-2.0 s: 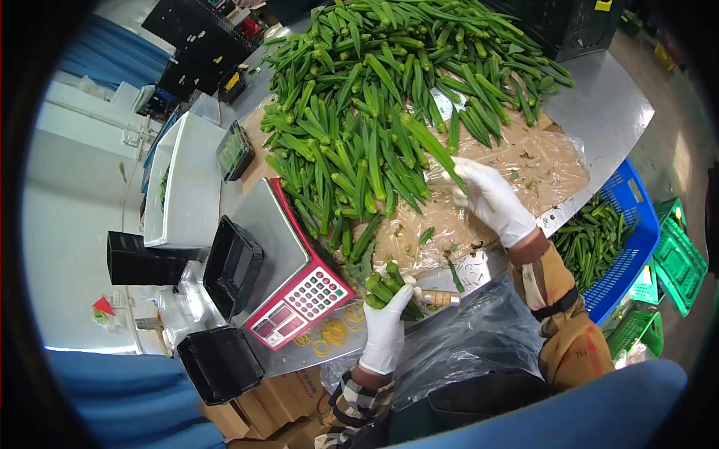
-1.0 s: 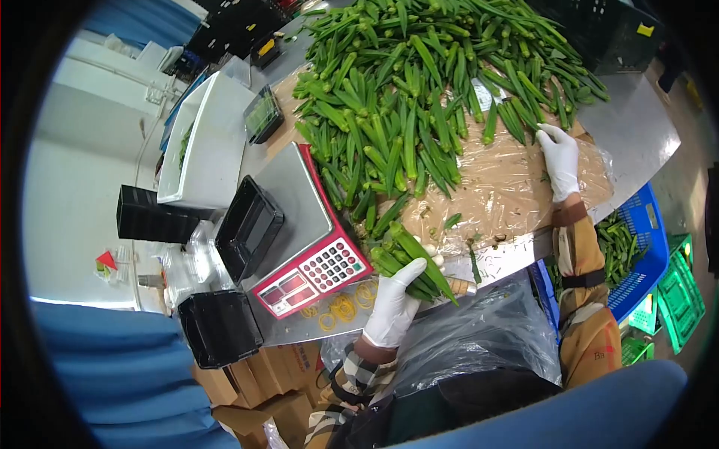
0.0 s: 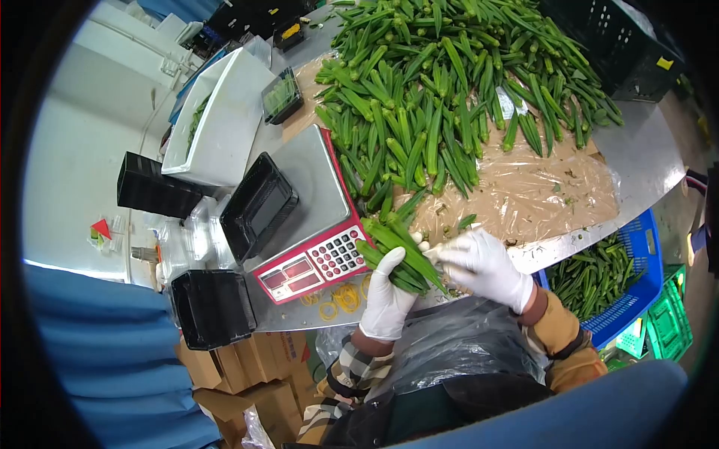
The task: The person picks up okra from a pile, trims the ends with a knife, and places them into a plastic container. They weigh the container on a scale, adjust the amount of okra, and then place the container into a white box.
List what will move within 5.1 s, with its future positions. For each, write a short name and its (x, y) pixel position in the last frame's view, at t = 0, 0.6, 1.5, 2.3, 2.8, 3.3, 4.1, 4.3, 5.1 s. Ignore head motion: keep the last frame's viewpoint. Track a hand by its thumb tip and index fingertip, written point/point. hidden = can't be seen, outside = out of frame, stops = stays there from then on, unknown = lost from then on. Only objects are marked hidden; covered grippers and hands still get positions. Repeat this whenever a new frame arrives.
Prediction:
large bunch of okra: (399, 254) (394, 265) (411, 276) (413, 275) (412, 275) (424, 284) (407, 269) (403, 266) (397, 261)
okra pod: hidden (453, 136) (430, 275) (431, 275) (432, 277) hidden hidden hidden hidden
okra pod: hidden hidden hidden (516, 125) (498, 192) (449, 273) hidden hidden hidden
okra pod: hidden hidden hidden hidden hidden hidden (502, 190) (504, 204) (428, 249)
left hand: (400, 252)/(409, 231) (402, 266)/(400, 237) (408, 277)/(424, 251) (407, 274)/(420, 251) (408, 277)/(420, 251) (407, 285)/(427, 260) unknown
right hand: (449, 268)/(439, 256) (467, 158)/(462, 147) (466, 140)/(477, 125) (516, 135)/(527, 129) (525, 191)/(518, 191) (443, 233)/(447, 247) (523, 203)/(520, 194) (530, 219)/(530, 205) (419, 307)/(415, 279)

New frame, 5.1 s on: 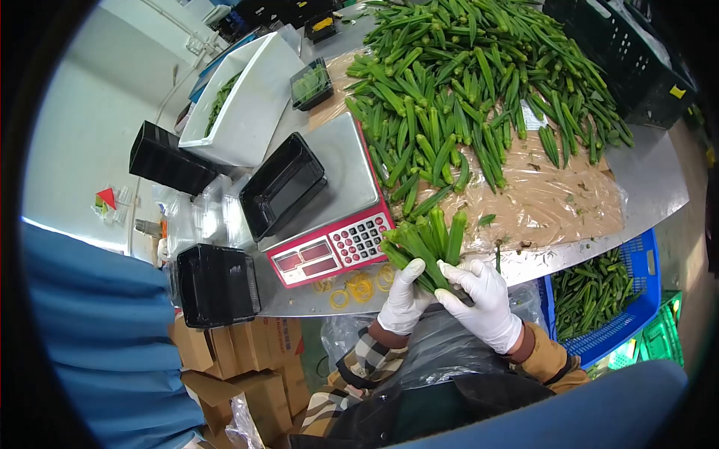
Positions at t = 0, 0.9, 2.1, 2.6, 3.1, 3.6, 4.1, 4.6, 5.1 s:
large bunch of okra: (425, 247) (428, 257) (427, 300) (445, 355) (443, 357) (443, 357) (441, 359) (445, 364) (444, 370)
knife with wooden handle: (471, 276) (471, 276) (475, 272) (464, 323) (479, 332) (506, 304) (486, 341) (487, 341) (482, 349)
left hand: (419, 261)/(435, 241) (448, 272)/(420, 236) (436, 327)/(432, 279) (436, 361)/(451, 326) (435, 347)/(448, 331) (440, 354)/(453, 334) (427, 357)/(440, 343) (437, 371)/(450, 322) (430, 379)/(453, 322)
right hand: (442, 294)/(443, 264) (446, 283)/(457, 246) (473, 281)/(473, 265) (485, 334)/(477, 315) (499, 337)/(496, 324) (518, 318)/(518, 304) (505, 350)/(500, 334) (503, 350)/(497, 333) (499, 353)/(489, 336)

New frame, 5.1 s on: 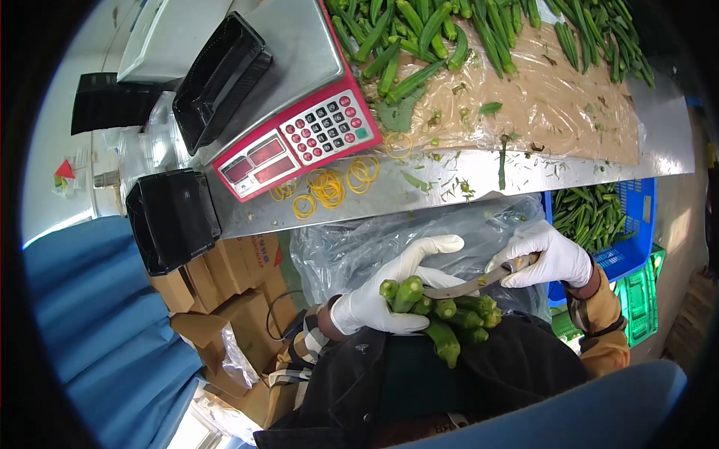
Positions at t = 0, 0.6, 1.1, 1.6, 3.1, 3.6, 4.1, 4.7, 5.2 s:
large bunch of okra: (440, 312) (435, 321) (437, 317) (438, 320) (457, 320) (452, 320) (449, 286) (425, 248) (385, 208)
knife with wooden handle: (485, 280) (482, 285) (473, 276) (478, 273) (470, 286) (469, 246) (497, 113) (504, 115) (504, 115)
left hand: (423, 324)/(451, 243) (421, 329)/(452, 268) (424, 336)/(452, 281) (427, 335)/(450, 286) (426, 349)/(464, 297) (430, 351)/(462, 304) (435, 318)/(461, 264) (440, 279)/(445, 206) (391, 227)/(401, 185)
right hand: (506, 288)/(496, 264) (507, 286)/(498, 263) (501, 276)/(494, 254) (506, 269)/(498, 241) (497, 284)/(483, 261) (495, 249)/(486, 227) (512, 187)/(514, 127) (461, 239)/(454, 198) (461, 211)/(454, 166)

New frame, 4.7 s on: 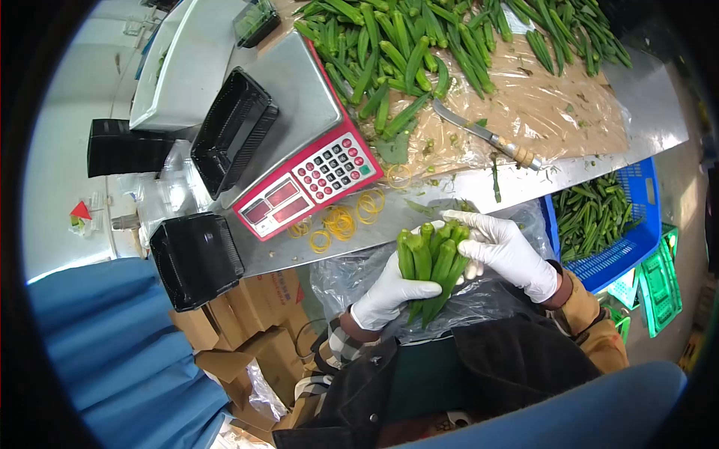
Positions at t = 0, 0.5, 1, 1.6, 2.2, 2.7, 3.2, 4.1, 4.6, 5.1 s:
large bunch of okra: (433, 265) (389, 235) (183, 114) (210, 136) stops
okra pod: hidden hidden hidden hidden (399, 38) (373, 164) (347, 182) hidden hidden hidden
okra pod: hidden hidden hidden hidden (412, 33) (376, 131) (383, 151) (431, 147) (417, 157) hidden
left hand: (445, 288)/(444, 225) (395, 247)/(403, 211) (207, 130)/(169, 95) (318, 211)/(304, 186) (394, 242)/(386, 223) (363, 176)/(369, 146) (357, 197)/(339, 157) (390, 173)/(383, 140) (397, 194)/(386, 176) (195, 168)/(183, 160)
right hand: (461, 252)/(452, 217) (457, 227)/(446, 188) (450, 232)/(435, 205) (425, 81)/(435, 75) (404, 53)/(420, 41) (383, 166)/(374, 154) (387, 181)/(379, 169) (440, 147)/(408, 146) (429, 157)/(406, 145) (420, 169)/(398, 163)

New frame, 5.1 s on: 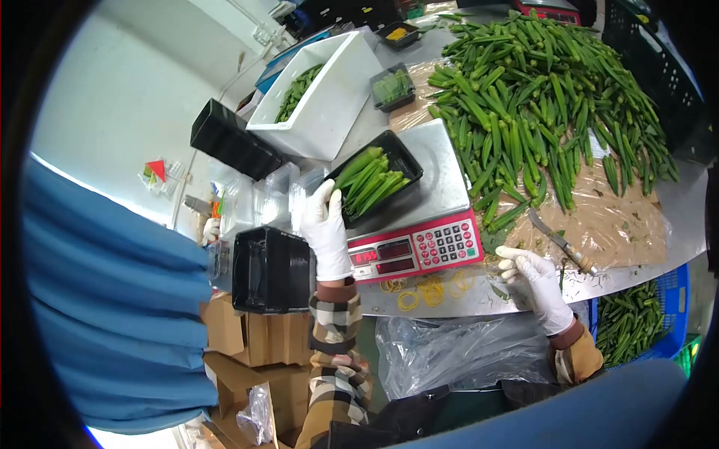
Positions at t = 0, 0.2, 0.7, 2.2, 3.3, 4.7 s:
small bunch of okra: hidden hidden hidden (465, 256) (469, 271) (480, 288)
okra pod: hidden hidden hidden (498, 233) (478, 261) hidden
left hand: (337, 198)/(329, 185) (340, 196)/(333, 182) (352, 194)/(347, 178) (473, 248)/(471, 227) (470, 270)/(478, 256) (491, 285)/(494, 272)
right hand: (519, 258)/(504, 251) (525, 246)/(511, 241) (511, 160)/(524, 162) (504, 229)/(489, 210) (496, 256)/(488, 244) (599, 186)/(580, 197)

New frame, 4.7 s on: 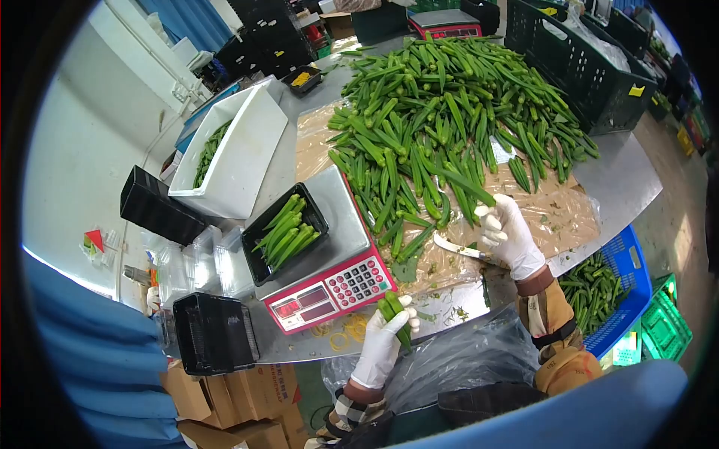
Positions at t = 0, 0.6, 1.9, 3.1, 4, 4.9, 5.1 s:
small bunch of okra: (395, 318) (417, 325) (355, 299) hidden hidden hidden hidden
okra pod: (467, 186) (428, 323) hidden hidden hidden hidden hidden
left hand: (405, 313)/(407, 299) (431, 331)/(432, 315) (371, 290)/(351, 276) (227, 259)/(221, 242) (268, 261)/(258, 247) (253, 257)/(246, 247) (240, 261)/(233, 251)
right hand: (498, 194)/(478, 211) (429, 255)/(435, 263) (430, 305)/(418, 290) (385, 275)/(375, 272) (288, 198)/(282, 193) (291, 211)/(278, 211) (292, 208)/(280, 208)

